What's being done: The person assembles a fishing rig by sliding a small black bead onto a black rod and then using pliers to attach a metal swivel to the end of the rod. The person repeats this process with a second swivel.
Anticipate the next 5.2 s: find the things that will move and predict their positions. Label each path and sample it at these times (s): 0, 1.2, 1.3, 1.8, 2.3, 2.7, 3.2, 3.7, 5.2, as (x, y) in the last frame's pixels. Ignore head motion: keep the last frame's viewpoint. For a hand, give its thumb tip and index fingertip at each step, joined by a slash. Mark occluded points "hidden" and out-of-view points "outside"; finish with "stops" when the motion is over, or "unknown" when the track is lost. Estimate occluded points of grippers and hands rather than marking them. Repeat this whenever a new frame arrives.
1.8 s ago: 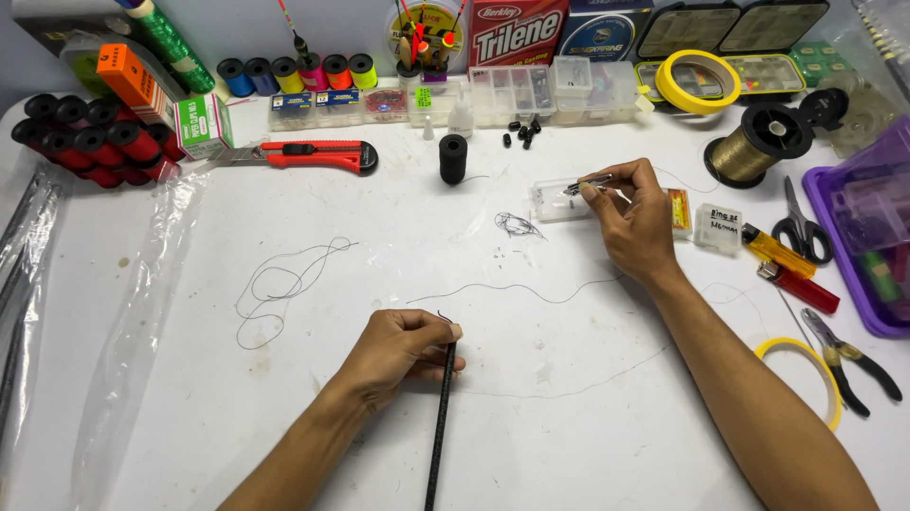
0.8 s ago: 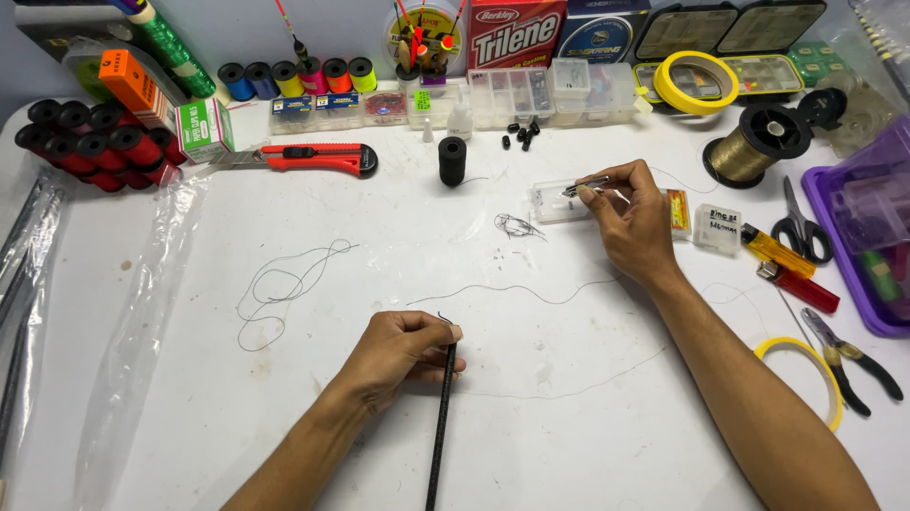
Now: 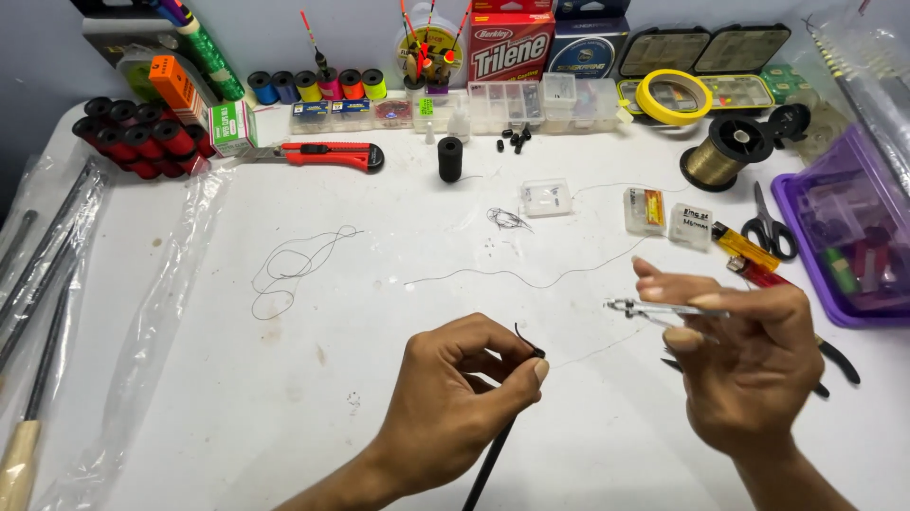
black telescopic fishing rod with wooden handle: (491, 458) (562, 367) stops
silver nail clipper: (660, 311) (625, 405) stops
left hand: (545, 367)/(537, 375) (562, 378)/(561, 377) (563, 379)/(561, 378) (564, 379)/(563, 377) stops
right hand: (684, 337)/(715, 313) (638, 431)/(676, 419) (633, 430)/(673, 420) (627, 429)/(673, 418) (626, 430)/(673, 420) (629, 429)/(674, 418) (628, 429)/(675, 418) (629, 427)/(673, 418) (625, 421)/(673, 416)

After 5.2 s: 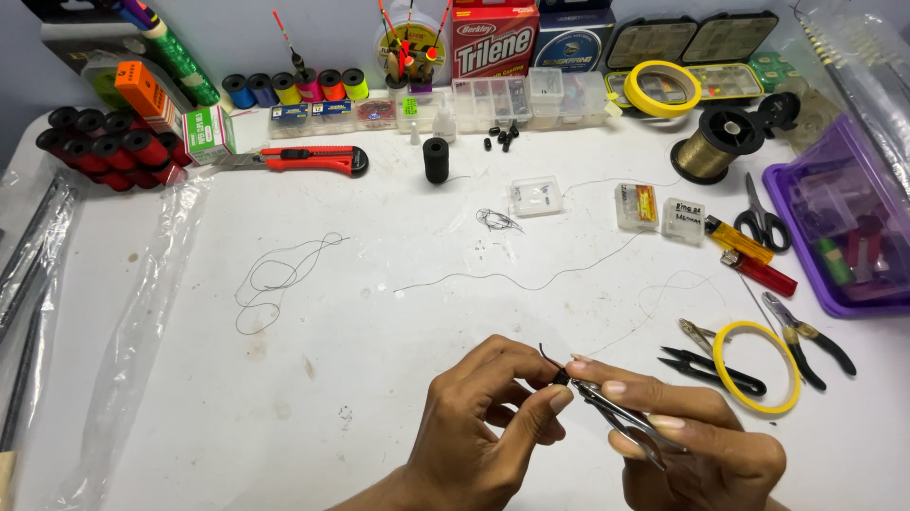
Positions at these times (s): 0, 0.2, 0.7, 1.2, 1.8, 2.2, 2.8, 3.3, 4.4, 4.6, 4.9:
silver nail clipper: (623, 416) (623, 415) (623, 416) (624, 415) (623, 415) (623, 414) (624, 415) (624, 414) (624, 415) (625, 414) (642, 402)
right hand: (623, 435)/(673, 434) (620, 447)/(673, 436) (626, 451)/(671, 438) (622, 444)/(672, 436) (629, 456)/(670, 437) (632, 455)/(671, 437) (639, 463)/(673, 438) (636, 461)/(673, 434) (641, 469)/(672, 436) (624, 455)/(673, 436) (645, 438)/(707, 414)

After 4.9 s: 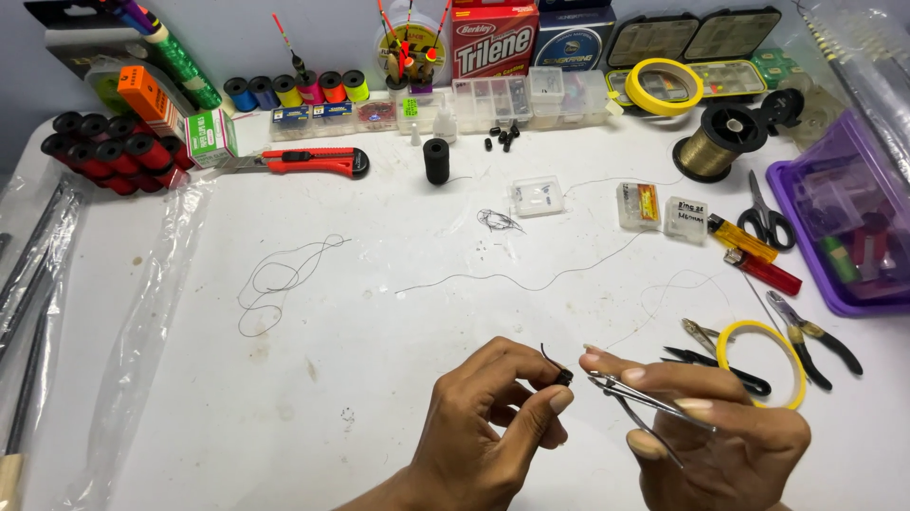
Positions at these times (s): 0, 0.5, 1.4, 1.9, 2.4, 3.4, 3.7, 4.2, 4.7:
black telescopic fishing rod with wooden handle: (563, 378) (562, 378) (562, 377) (562, 376) (564, 376) (366, 469) (652, 281) (467, 292) (455, 291)
silver nail clipper: (643, 405) (630, 415) (624, 412) (624, 410) (628, 411) hidden hidden (590, 501) (590, 501)
left hand: (562, 390)/(561, 392) (563, 388)/(563, 395) (561, 387)/(562, 394) (564, 388)/(563, 395) (564, 386)/(563, 393) (506, 250)/(506, 252) (715, 390)/(732, 321) (523, 371)/(545, 367) (499, 388)/(513, 378)
right hand: (646, 441)/(708, 416) (621, 445)/(675, 432) (628, 454)/(669, 434) (630, 454)/(672, 434) (628, 436)/(675, 428) (499, 417)/(497, 373) (448, 377)/(452, 325) (451, 299)/(435, 261) (457, 289)/(435, 255)

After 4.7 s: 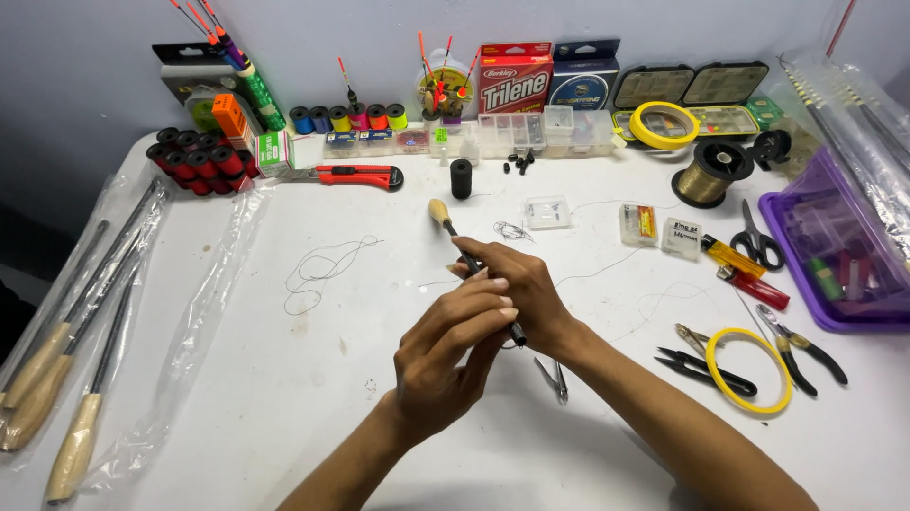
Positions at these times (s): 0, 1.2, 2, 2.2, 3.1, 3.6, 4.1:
black telescopic fishing rod with wooden handle: (471, 263) (474, 267) (477, 258) (471, 244) (533, 342) (541, 387) (543, 398)
left hand: (499, 324)/(510, 312) (508, 317)/(517, 313) (509, 305)/(518, 299) (507, 290)/(517, 282) (529, 366)/(529, 359) (540, 404)/(539, 409) (541, 416)/(542, 415)
right hand: (473, 274)/(456, 242) (537, 337)/(542, 309) (541, 335)/(548, 308) (544, 335)/(550, 308) (585, 362)/(568, 339) (551, 399)/(525, 381) (555, 408)/(530, 393)

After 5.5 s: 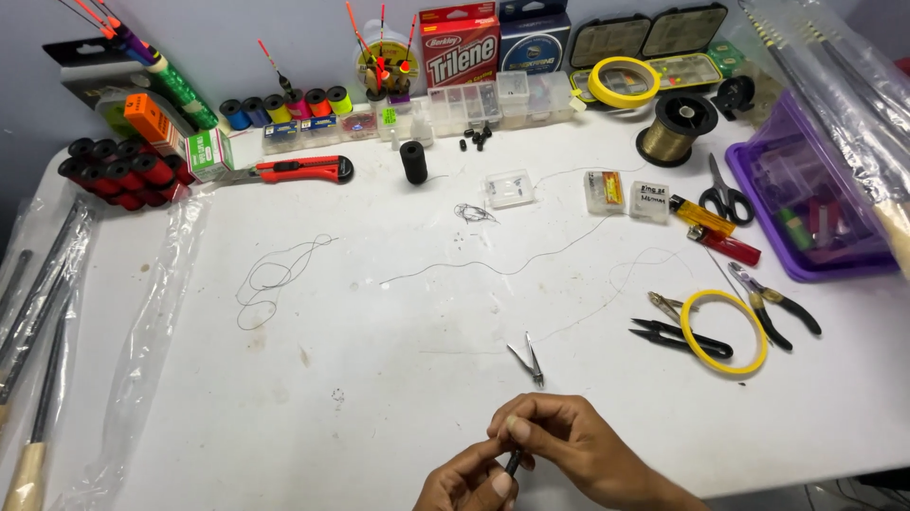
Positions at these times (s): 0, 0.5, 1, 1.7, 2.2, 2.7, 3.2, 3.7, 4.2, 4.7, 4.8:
black telescopic fishing rod with wooden handle: (512, 463) (507, 448) (510, 441) (514, 444) (507, 438) (510, 424) (523, 430) (505, 412) (499, 399) (502, 381) (504, 378)
left hand: (511, 476)/(517, 430) (501, 460)/(522, 423) (506, 451)/(527, 410) (501, 466)/(524, 424) (498, 454)/(518, 411) (501, 437)/(518, 397) (508, 453)/(528, 417) (499, 425)/(512, 379) (494, 410)/(506, 370) (501, 389)/(506, 358) (503, 386)/(510, 363)
right hand: (508, 423)/(498, 442) (633, 277)/(620, 295) (546, 369)/(541, 361) (624, 233)/(630, 214) (582, 279)/(584, 260) (566, 298)/(562, 278) (646, 183)/(651, 170) (537, 326)/(533, 312) (534, 322)/(523, 319) (526, 320)/(520, 337) (527, 314)/(523, 330)

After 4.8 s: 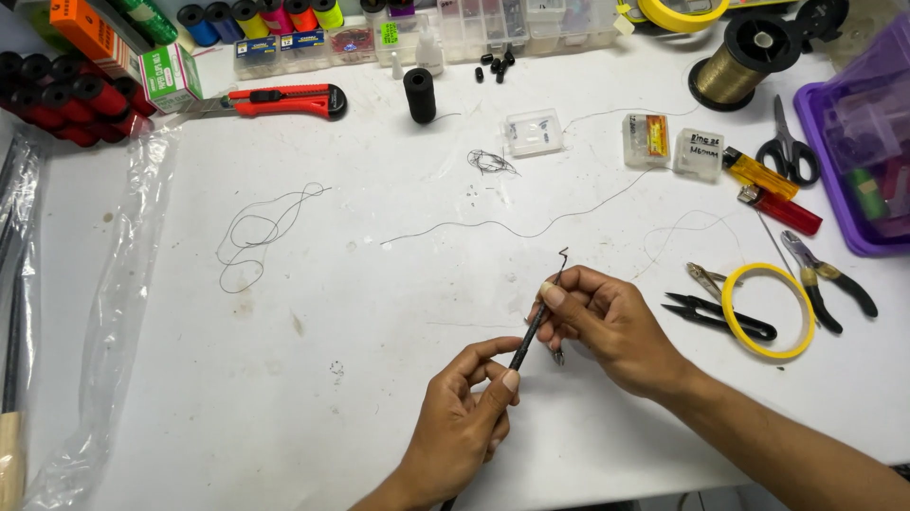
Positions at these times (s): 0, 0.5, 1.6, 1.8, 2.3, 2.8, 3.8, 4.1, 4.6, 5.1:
black telescopic fishing rod with wooden handle: (516, 362) (508, 401) (429, 386) (416, 373) (402, 307) (397, 301) (397, 312) (397, 312) (406, 317) (407, 321)
silver nail clipper: (557, 355) (557, 355) (543, 333) (533, 323) (509, 172) (480, 142) (477, 151) (478, 150) (537, 94) (546, 88)
left hand: (516, 373)/(522, 343) (504, 378)/(519, 357) (443, 319)/(467, 329) (429, 307)/(453, 317) (409, 250)/(432, 250) (401, 258)/(428, 260) (402, 267)/(428, 274) (403, 267)/(429, 277) (410, 273)/(438, 276) (413, 274)/(438, 277)
right hand: (546, 292)/(540, 308) (554, 274)/(553, 289) (523, 341)/(546, 323) (534, 334)/(554, 339) (512, 179)/(523, 153) (486, 172)/(499, 155) (487, 177)/(496, 161) (488, 175)/(495, 161) (547, 117)/(568, 104) (550, 108)/(573, 99)

